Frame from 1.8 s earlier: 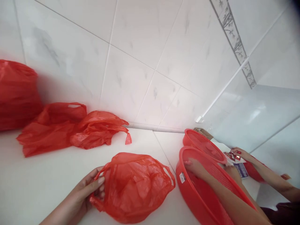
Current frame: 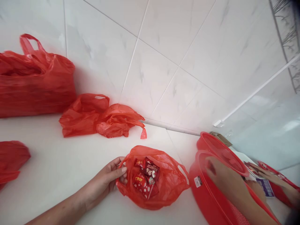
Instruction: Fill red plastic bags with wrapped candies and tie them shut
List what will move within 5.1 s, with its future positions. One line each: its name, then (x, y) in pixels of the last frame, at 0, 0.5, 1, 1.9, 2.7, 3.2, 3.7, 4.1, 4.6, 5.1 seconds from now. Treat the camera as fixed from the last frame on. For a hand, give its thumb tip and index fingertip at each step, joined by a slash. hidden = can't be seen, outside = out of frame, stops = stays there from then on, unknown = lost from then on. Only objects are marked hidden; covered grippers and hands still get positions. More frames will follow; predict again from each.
red plastic bag with thin handles: (152, 179) (151, 181) (164, 163) (175, 187) (151, 159) (146, 160) (144, 169) (143, 172) (140, 173) (143, 173)
handful of wrapped candies: (146, 177) (146, 177) (160, 175) (163, 173) (139, 159) hidden hidden hidden hidden hidden
left hand: (128, 168)/(130, 164) (127, 169)/(127, 168) (129, 126)/(125, 132) (187, 131)/(181, 132) (110, 170)/(110, 140) (136, 148)/(137, 148) (145, 156)/(145, 155) (132, 145)/(131, 158) (140, 149)/(136, 160) (132, 147)/(135, 160)
right hand: (207, 163)/(209, 165) (176, 181)/(178, 162) (197, 157)/(195, 153) (197, 172)/(197, 184) (172, 194)/(177, 168) (166, 145)/(162, 142) (154, 154)/(155, 159) (161, 153)/(161, 159) (144, 169)/(140, 162) (164, 149)/(158, 169)

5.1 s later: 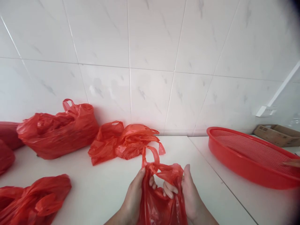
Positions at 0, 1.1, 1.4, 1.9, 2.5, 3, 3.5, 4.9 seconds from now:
red plastic bag with thin handles: (162, 199) (161, 210) (160, 211) (167, 219) (180, 215) (184, 203) outside hidden
left hand: (146, 168)/(151, 183) (152, 170)/(160, 187) (151, 171)/(157, 175) (165, 194)/(175, 199) outside outside/(199, 221) outside (107, 144)/(106, 139)
right hand: (182, 165)/(180, 193) (174, 169)/(158, 174) (160, 192)/(154, 173) (168, 185)/(162, 178) (177, 169)/(174, 166) (178, 169)/(175, 167) unknown

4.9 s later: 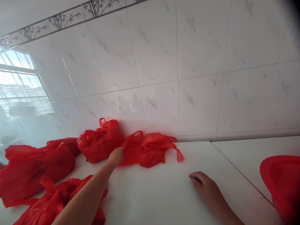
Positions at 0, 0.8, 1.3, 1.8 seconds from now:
red plastic bag with slot handles: (131, 149) (187, 196) (224, 224) (199, 220)
left hand: (130, 150)/(129, 146) (152, 190)/(152, 187) outside (163, 197)/(173, 204)
right hand: (194, 178)/(190, 179) (181, 185)/(177, 189) unknown

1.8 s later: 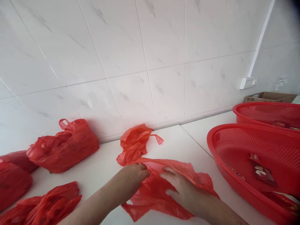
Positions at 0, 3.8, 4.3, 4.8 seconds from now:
red plastic bag with slot handles: (164, 189) (157, 175) (157, 176) (155, 178)
handful of wrapped candies: (262, 172) hidden hidden (176, 158)
left hand: (136, 182)/(145, 185) (142, 168)/(141, 169) (141, 166)/(140, 172) (139, 165)/(138, 173)

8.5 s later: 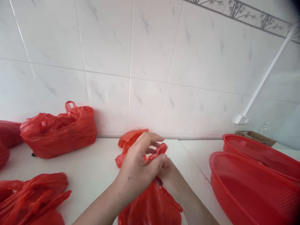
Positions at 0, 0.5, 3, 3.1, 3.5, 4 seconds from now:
red plastic bag with slot handles: (150, 200) (156, 186) (18, 199) stops
crumpled red plastic bag: (127, 150) (127, 150) (127, 150) (127, 150) (132, 168) (142, 162)
left hand: (164, 156)/(165, 145) (150, 160)/(151, 166) unknown
right hand: (148, 163)/(157, 177) (166, 150)/(157, 163) (154, 165)/(153, 159) (147, 166)/(147, 156) (137, 187)/(133, 188) (162, 176)/(159, 170)

